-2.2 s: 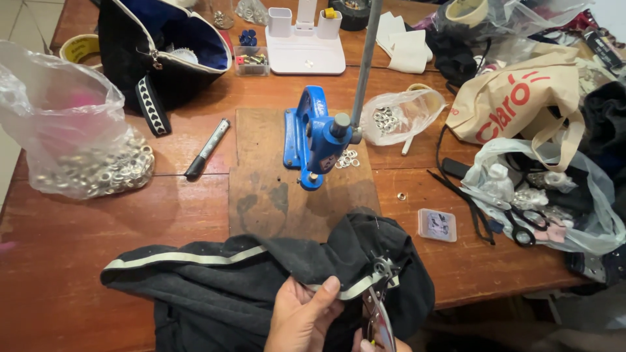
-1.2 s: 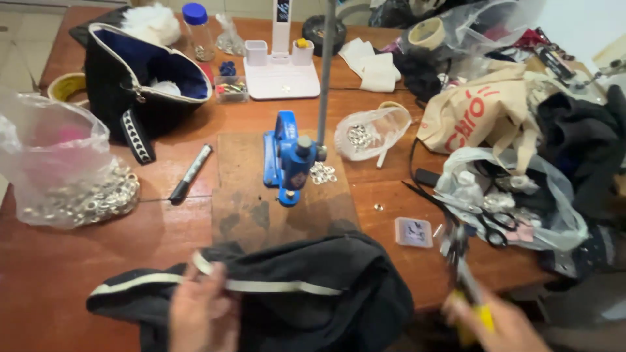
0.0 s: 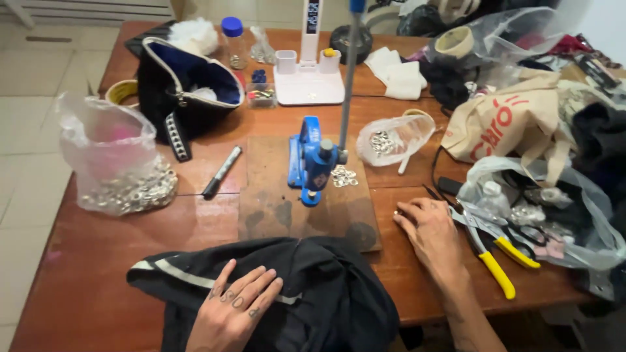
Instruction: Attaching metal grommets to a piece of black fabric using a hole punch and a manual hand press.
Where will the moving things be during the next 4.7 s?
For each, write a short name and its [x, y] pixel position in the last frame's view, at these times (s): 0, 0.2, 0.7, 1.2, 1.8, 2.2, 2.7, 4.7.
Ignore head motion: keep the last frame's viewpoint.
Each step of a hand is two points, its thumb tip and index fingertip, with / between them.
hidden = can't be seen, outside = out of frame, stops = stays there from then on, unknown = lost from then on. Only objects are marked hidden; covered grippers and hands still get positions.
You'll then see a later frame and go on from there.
beige Claro tote bag: [509, 122] [509, 122] [509, 122] [509, 122] [509, 122] [509, 122] [500, 110] [481, 132]
pale plastic bag of supplies: [538, 210] [538, 210] [538, 210] [538, 210] [560, 214] [558, 205] [571, 210] [565, 219]
small silver press die: [311, 195] [311, 195] [315, 196] [421, 226] hidden hidden hidden hidden
left hand: [269, 303]/[278, 280] [273, 303]/[278, 284] [265, 265]/[266, 249] [287, 245]/[289, 231] [366, 265]/[369, 253] [429, 236]/[440, 217] [492, 137]/[505, 115] [250, 265]/[256, 256]
right hand: [397, 219]/[399, 208] [398, 219]/[400, 211] [309, 202]/[311, 187] [438, 225]/[428, 216] [497, 182]/[494, 162] [528, 208]/[531, 217] [542, 200]/[552, 226] [447, 266]/[449, 229]

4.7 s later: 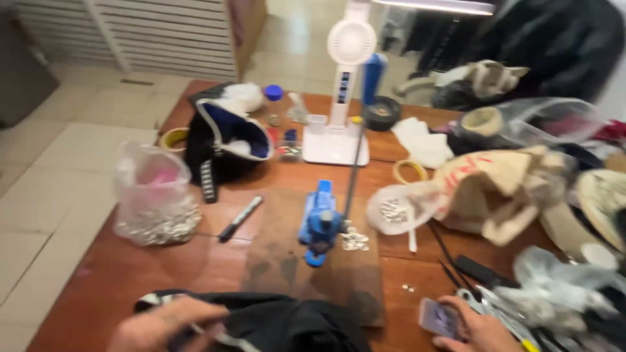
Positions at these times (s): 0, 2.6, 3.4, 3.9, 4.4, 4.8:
small square clear plastic case: [440, 319] hidden hidden hidden hidden [417, 307]
left hand: [218, 332]/[225, 323] [250, 186]/[245, 183] [274, 145]/[267, 150] [270, 151]/[269, 150] [266, 151]/[264, 148] [240, 169]/[234, 163]

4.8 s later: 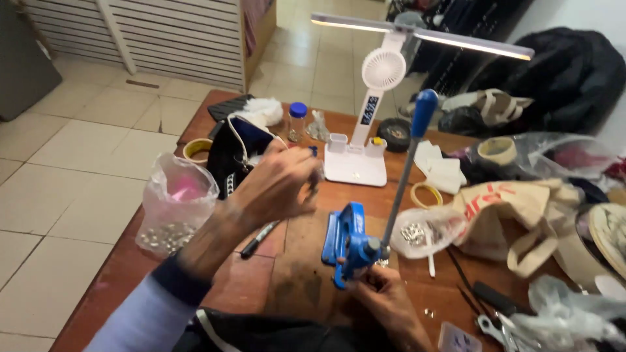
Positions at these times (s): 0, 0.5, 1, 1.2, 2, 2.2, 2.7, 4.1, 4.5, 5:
round brass press die: [315, 186] [255, 316] [271, 282] [264, 294] [261, 304] [252, 302] [285, 298] hidden hidden hidden
small metal upper die: hidden hidden hidden hidden [368, 268] [396, 235] hidden hidden hidden hidden
left hand: [312, 190]/[310, 185] [254, 328]/[257, 318] [276, 293]/[274, 271] [269, 305]/[268, 284] [259, 312]/[266, 299] [256, 314]/[254, 298] [291, 308]/[288, 293] [318, 309]/[306, 281] [292, 334]/[301, 323] [304, 330]/[310, 324]
right hand: [349, 287]/[342, 268] [342, 288]/[345, 277] [339, 286]/[334, 274] [333, 292]/[338, 277] [364, 279]/[364, 275] [401, 233]/[394, 232] [297, 180]/[296, 166] [330, 294]/[335, 286] [336, 299]/[333, 281] [335, 293]/[339, 278]

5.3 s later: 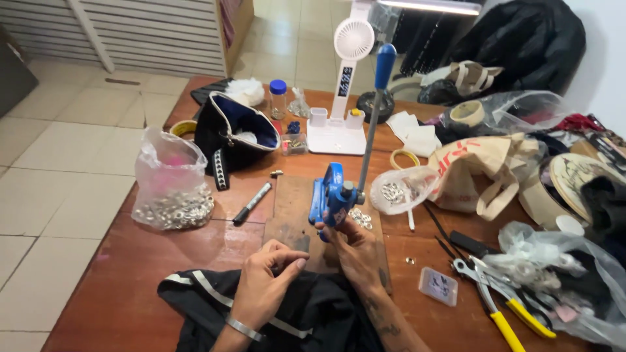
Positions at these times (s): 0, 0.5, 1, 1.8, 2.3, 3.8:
metal die with centre pin: [277, 173] [277, 173] [277, 173] [277, 163] [268, 280] [280, 280]
left hand: [302, 265]/[308, 262] [296, 268]/[303, 263] [265, 176]/[278, 171] [277, 168]/[284, 159] [268, 296]/[269, 272] [285, 295]/[274, 266]
right hand: [324, 230]/[321, 220] [328, 232]/[327, 215] [327, 231]/[327, 212] [326, 242]/[363, 199] [317, 270]/[359, 205] [319, 241]/[323, 210]

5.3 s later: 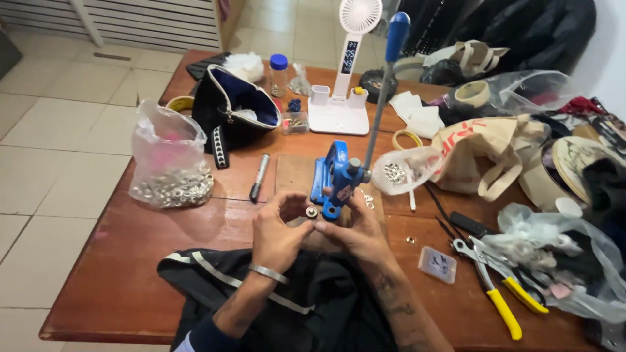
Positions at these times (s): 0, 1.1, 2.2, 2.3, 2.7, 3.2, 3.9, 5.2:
metal die with centre pin: [311, 212] [317, 208] [322, 208] [326, 204] [325, 207] [333, 209] [335, 204] [335, 204]
left hand: [318, 226]/[306, 199] [319, 219]/[312, 193] [323, 222]/[317, 195] [331, 218]/[320, 191] [330, 220]/[322, 197] [328, 218]/[333, 206] [300, 275]/[304, 254] [289, 284]/[291, 267]
right hand: [308, 230]/[322, 192] [322, 227]/[323, 192] [314, 229]/[327, 187] [328, 229]/[351, 187] [358, 244]/[371, 205] [355, 272]/[350, 260] [353, 310]/[362, 270] [396, 214]/[398, 206]

